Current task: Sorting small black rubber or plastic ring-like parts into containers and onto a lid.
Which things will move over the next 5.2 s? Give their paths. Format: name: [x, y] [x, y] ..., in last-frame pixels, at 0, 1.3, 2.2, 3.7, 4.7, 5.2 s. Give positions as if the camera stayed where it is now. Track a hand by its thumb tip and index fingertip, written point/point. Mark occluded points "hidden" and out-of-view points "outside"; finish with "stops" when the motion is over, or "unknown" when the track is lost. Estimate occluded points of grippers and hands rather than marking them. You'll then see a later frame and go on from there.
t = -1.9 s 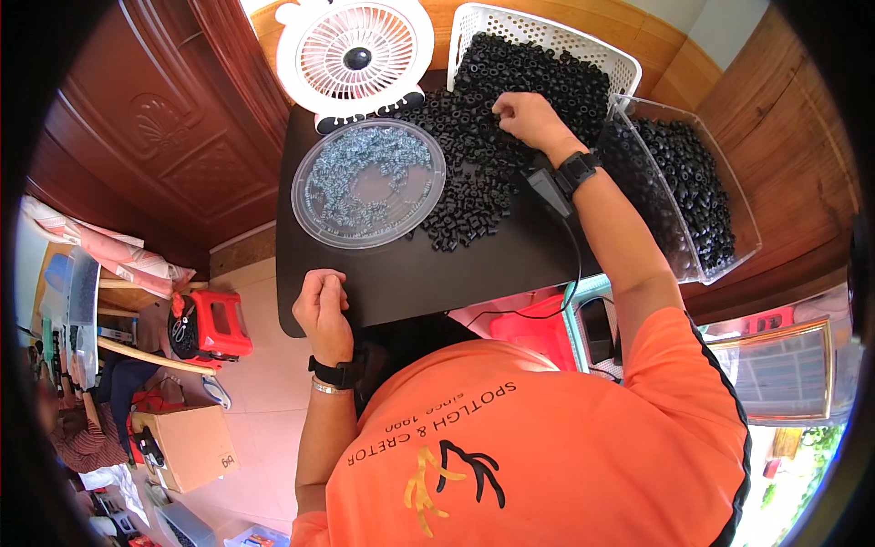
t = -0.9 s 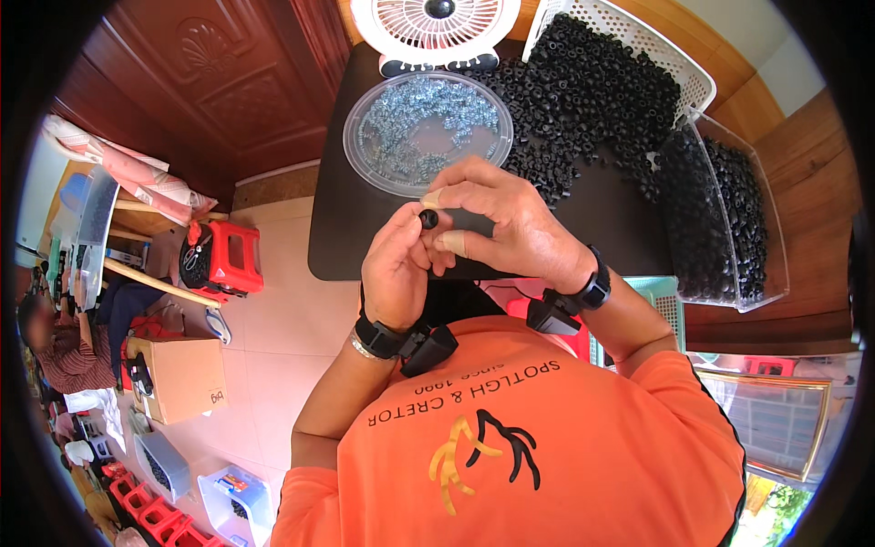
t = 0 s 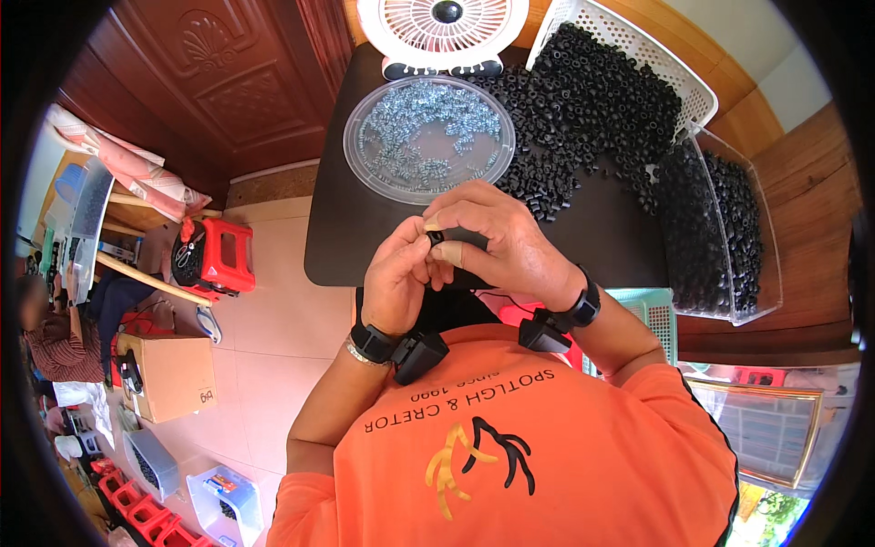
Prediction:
black plastic cap: [436, 238] [411, 215] [434, 219] [428, 227] [445, 226] [449, 228]
small black plastic insert: hidden hidden hidden hidden [458, 212] [477, 202]
left hand: [419, 234]/[439, 233] [400, 214]/[414, 218] [421, 216]/[439, 214] [417, 225]/[430, 226] [433, 225]/[448, 225] [441, 224]/[451, 226]
right hand: [446, 245]/[440, 224] [460, 143]/[453, 140] [448, 210]/[442, 202] [596, 163]/[594, 159] [466, 205]/[459, 204] [458, 211]/[454, 210]

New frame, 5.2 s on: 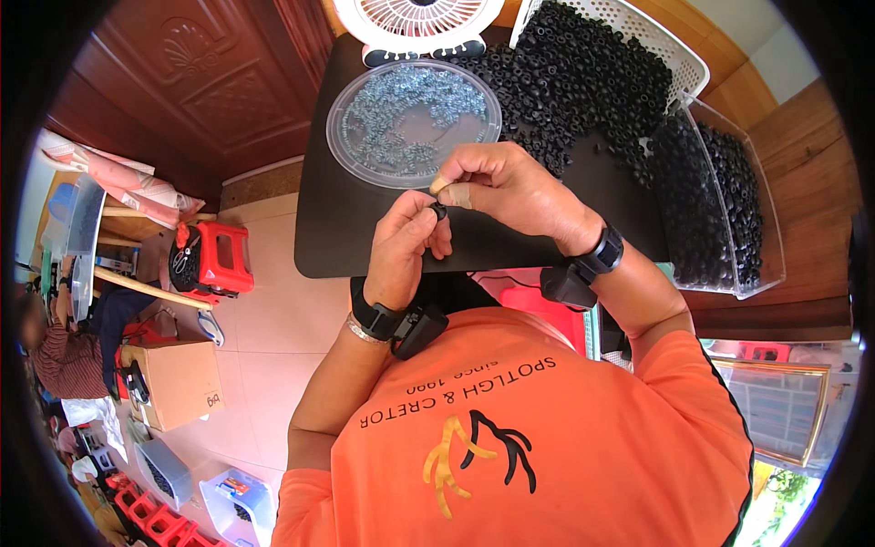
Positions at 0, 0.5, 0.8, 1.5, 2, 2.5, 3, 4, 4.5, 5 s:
black plastic cap: [437, 211] [435, 201] [484, 178] [511, 190] [501, 197] [499, 194] [498, 194] [483, 186] [491, 197] [490, 205]
small black plastic insert: [463, 182] [483, 170] [495, 162] [518, 176] [505, 179] [504, 176] [505, 177] [484, 176] [490, 185] [495, 189]
left hand: [429, 207]/[439, 209] [424, 202]/[440, 202] [474, 178]/[489, 178] [502, 185]/[511, 192] [491, 192]/[501, 200] [492, 190]/[500, 197] [493, 190]/[497, 201] [468, 185]/[488, 189] [471, 185]/[501, 196] [472, 189]/[505, 197]
right hand: [445, 193]/[441, 192] [456, 174]/[449, 172] [513, 153]/[503, 146] [529, 174]/[526, 174] [520, 178]/[515, 179] [522, 175]/[514, 171] [520, 178]/[517, 175] [494, 201]/[491, 177] [482, 217]/[494, 180] [507, 189]/[492, 180]

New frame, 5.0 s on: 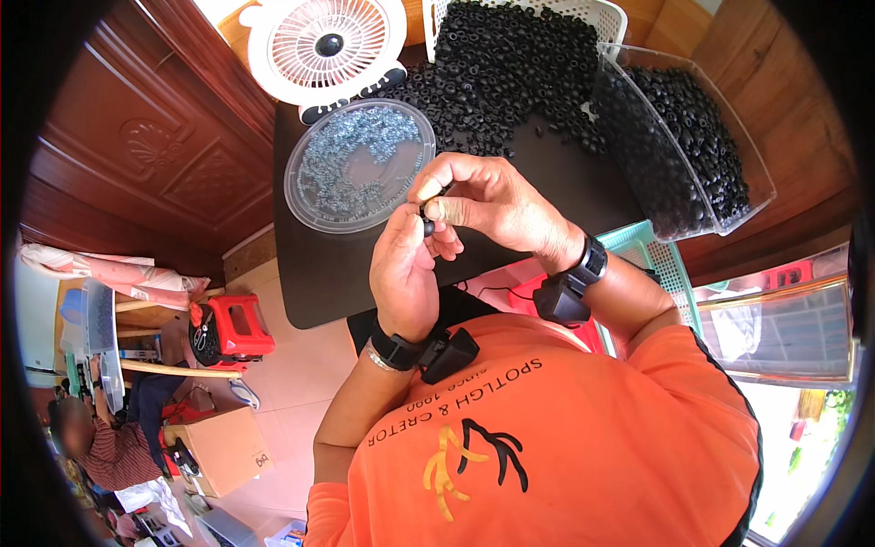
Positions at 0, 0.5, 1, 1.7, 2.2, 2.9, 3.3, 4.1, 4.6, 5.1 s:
black plastic cap: [427, 226] [423, 225] [425, 227] [418, 226] [422, 229] [421, 237] [433, 231] [425, 244] hidden hidden
left hand: [404, 217]/[439, 214] [401, 218]/[434, 220] [401, 216]/[434, 221] [393, 217]/[430, 218] [399, 223]/[433, 223] [402, 228]/[432, 217] [409, 231]/[439, 221] [403, 234]/[432, 220] [413, 220]/[429, 238] [403, 229]/[420, 250]
right hand: [433, 208]/[418, 204] [429, 202]/[422, 202] [431, 207]/[429, 206] [422, 245]/[414, 203] [422, 257]/[412, 210] [422, 253]/[414, 218] [426, 249]/[425, 205] [427, 250]/[418, 221] [427, 238]/[439, 218] [422, 253]/[432, 238]

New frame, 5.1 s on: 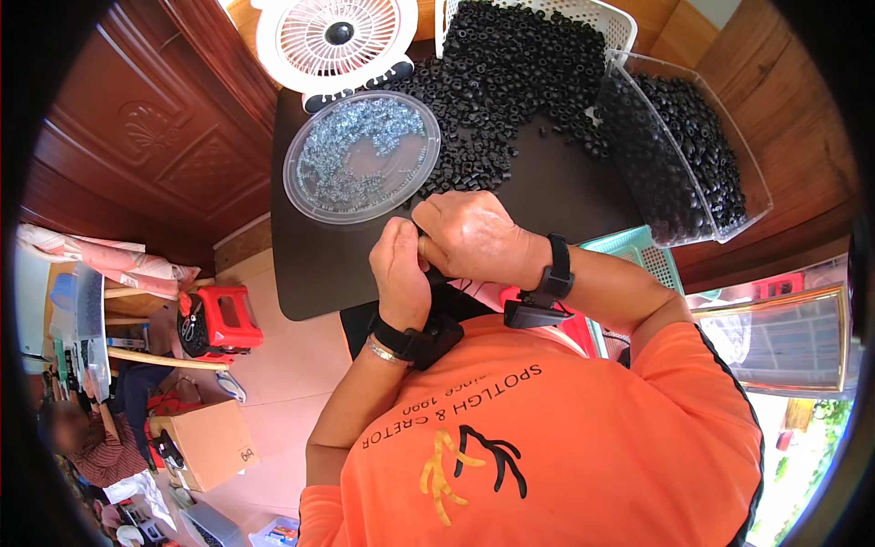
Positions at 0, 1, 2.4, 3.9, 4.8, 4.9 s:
left hand: [406, 222]/[421, 244] [441, 230]/[457, 244] [412, 236]/[426, 239] [337, 256]/[340, 238] [304, 251]/[325, 243] [298, 248]/[320, 238]
right hand: [423, 247]/[435, 232] [715, 193]/[727, 182] [514, 124]/[513, 114] [568, 186]/[575, 180] [569, 195]/[579, 191] [568, 195]/[576, 190]

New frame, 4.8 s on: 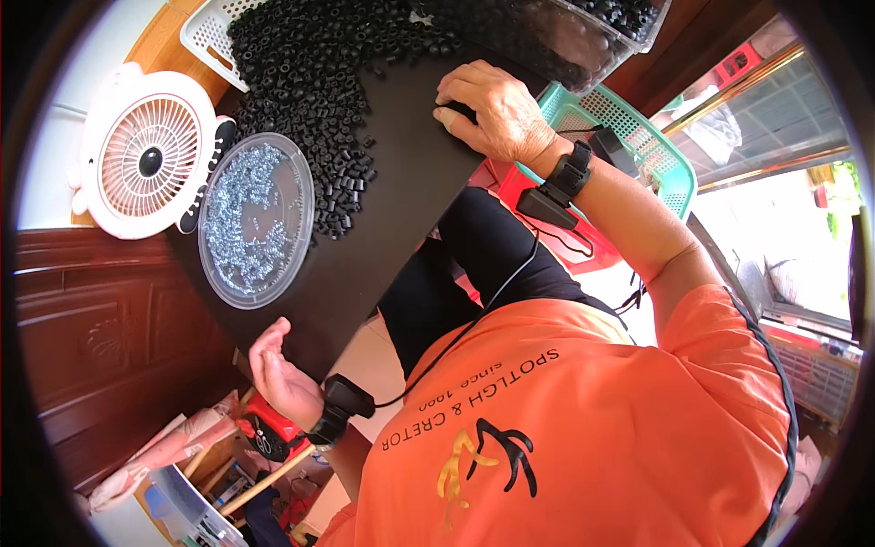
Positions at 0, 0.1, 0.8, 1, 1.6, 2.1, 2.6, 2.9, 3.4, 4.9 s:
left hand: [264, 352]/[275, 330] [258, 353]/[269, 329] [263, 326]/[270, 314] [262, 325]/[269, 313] [266, 319]/[274, 311] [273, 317]/[282, 310] [273, 333]/[281, 323] [269, 343]/[280, 330] [208, 249]/[232, 229] [232, 219]/[252, 204]
right hand: [443, 115]/[450, 103] [441, 116]/[447, 104] [431, 109]/[435, 96] [433, 107]/[437, 96] [434, 108]/[439, 99] [442, 108]/[445, 99] [388, 57]/[385, 51] [375, 47]/[366, 44] [375, 44]/[362, 43] [254, 219]/[233, 207]

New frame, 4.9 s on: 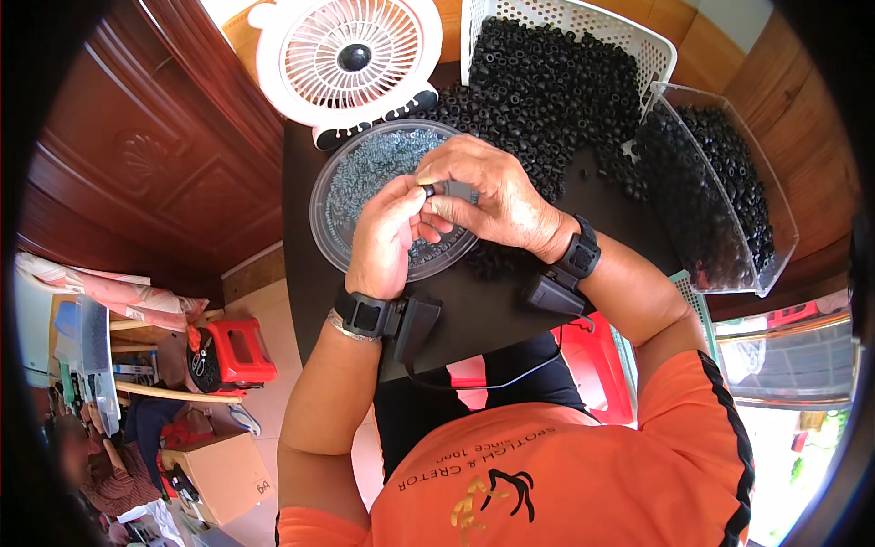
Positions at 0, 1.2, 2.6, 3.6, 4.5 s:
black plastic cap: [428, 190] [370, 176] [408, 184] [414, 187] [417, 190]
left hand: [413, 186]/[435, 188] [356, 174]/[379, 179] [397, 183]/[415, 187] [407, 187]/[426, 190] [406, 188]/[425, 193]
right hand: [435, 205]/[430, 178] [442, 224]/[441, 217] [442, 163]/[444, 164] [501, 116]/[507, 116] [542, 127]/[540, 118]

